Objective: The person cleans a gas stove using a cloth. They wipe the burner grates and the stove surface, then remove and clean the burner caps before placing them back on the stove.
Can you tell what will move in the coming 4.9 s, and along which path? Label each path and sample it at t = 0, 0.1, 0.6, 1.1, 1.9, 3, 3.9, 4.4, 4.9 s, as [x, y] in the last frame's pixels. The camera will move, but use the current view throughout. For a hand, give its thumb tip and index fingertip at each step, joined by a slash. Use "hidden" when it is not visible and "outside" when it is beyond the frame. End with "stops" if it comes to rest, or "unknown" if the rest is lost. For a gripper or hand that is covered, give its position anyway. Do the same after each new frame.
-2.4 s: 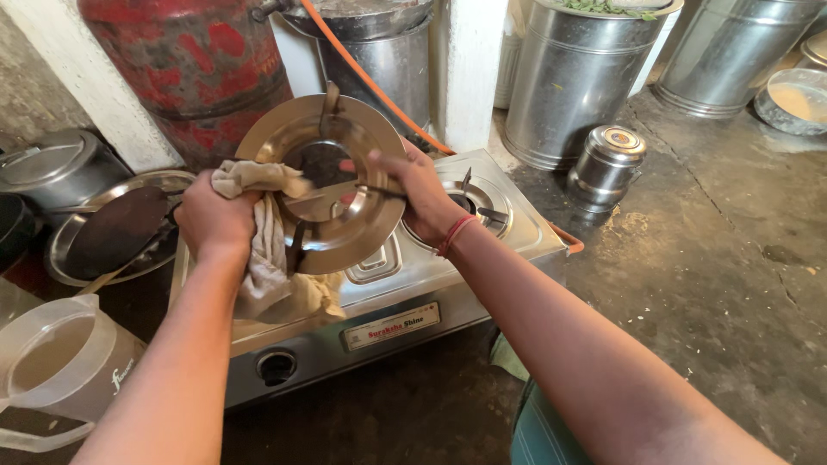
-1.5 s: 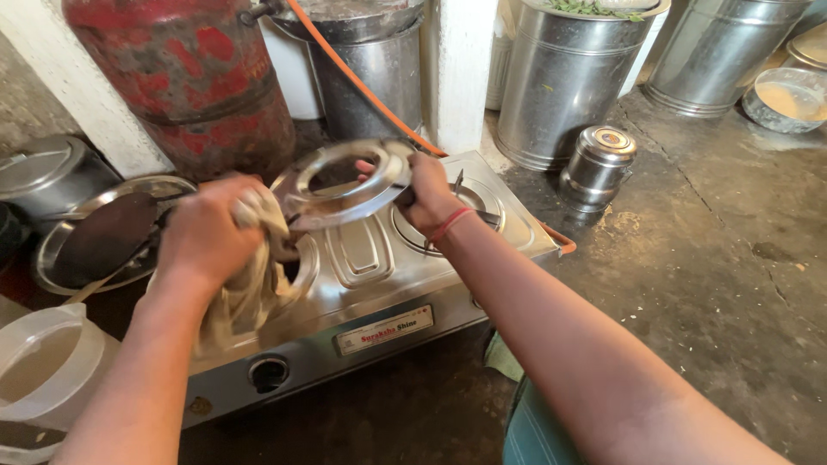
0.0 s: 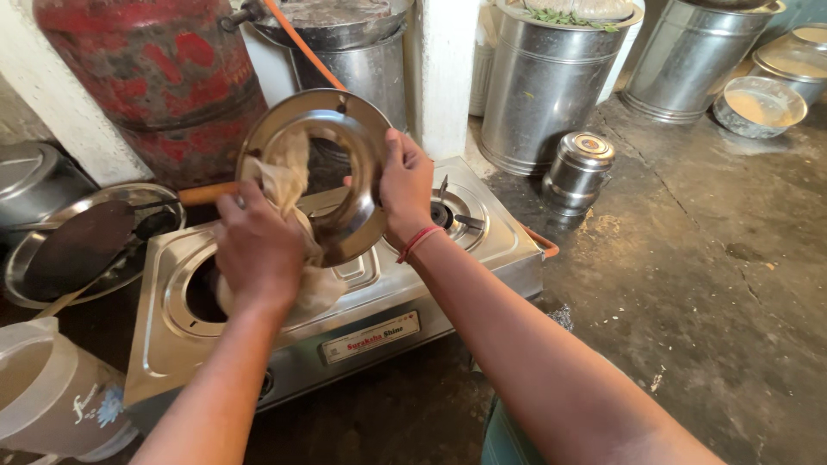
round steel burner grate with black prongs: [318, 176] [325, 169] [321, 162] [246, 186] [253, 207] [185, 229] [237, 246] [229, 263] [221, 249]
beige cleaning cloth: [287, 232] [301, 247] [173, 383] [251, 335] [229, 318] [197, 327] [250, 354] [222, 365] [235, 363]
left hand: [288, 214]/[249, 180] [289, 221]/[269, 199] [209, 279]/[191, 322] [235, 278]/[227, 266] [263, 257]/[258, 241] [155, 262]/[137, 260] [228, 290]/[237, 303] [195, 303]/[203, 317] [202, 315]/[220, 321]
right hand: [391, 130]/[366, 141] [401, 129]/[380, 137] [380, 142]/[380, 137] [297, 178]/[310, 164] [278, 206]/[296, 182] [230, 205]/[242, 173] [265, 261]/[287, 247] [279, 264]/[288, 250] [276, 244]/[275, 238]

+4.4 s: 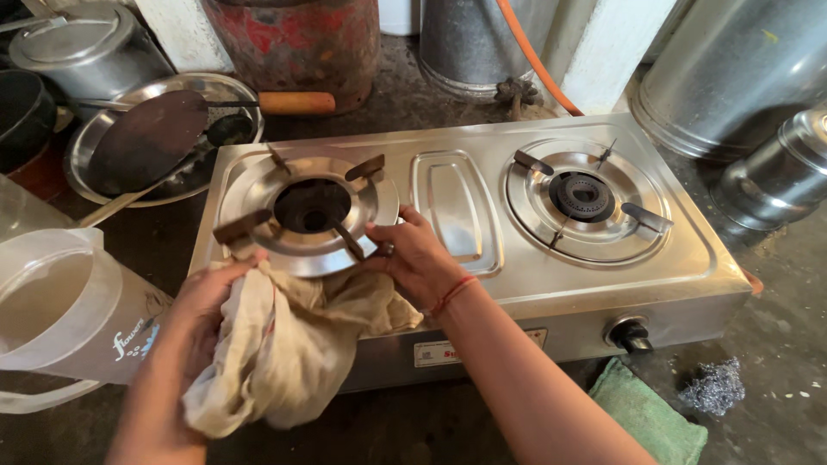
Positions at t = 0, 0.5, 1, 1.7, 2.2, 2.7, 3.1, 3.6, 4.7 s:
round steel burner grate with black prongs: [310, 211] [304, 192] [315, 168] [345, 186] [339, 222] [329, 215] [319, 225] [313, 225] [326, 230]
beige cleaning cloth: [287, 342] [302, 340] [335, 334] [325, 354] [293, 396] [266, 411] [286, 381] [279, 376] [322, 312]
left hand: [263, 256]/[271, 274] [269, 272]/[289, 282] [296, 243]/[311, 253] [320, 250]/[311, 255] [266, 315]/[269, 301] [281, 292]/[243, 298] [297, 284]/[275, 294] [269, 284]/[265, 294] [303, 208]/[267, 218]
right hand: [372, 224]/[383, 206] [376, 198]/[374, 188] [352, 229]/[357, 220] [333, 242]/[349, 229] [312, 274]/[318, 270] [317, 267]/[314, 288] [364, 247]/[378, 223] [371, 246]/[380, 224] [372, 252]/[375, 236]

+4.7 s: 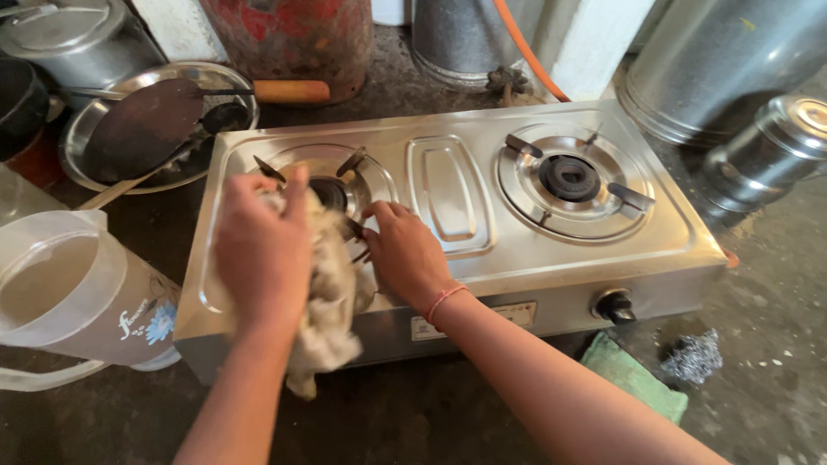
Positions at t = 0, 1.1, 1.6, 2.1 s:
beige cleaning cloth: [320, 291] [461, 246] [449, 176] [445, 144]
left hand: [302, 189]/[266, 199] [483, 252]/[482, 189] [453, 173]/[468, 149] [440, 131]/[453, 118]
right hand: [368, 234]/[371, 220] [495, 236]/[486, 178] [493, 164]/[487, 146] [458, 117]/[457, 118]

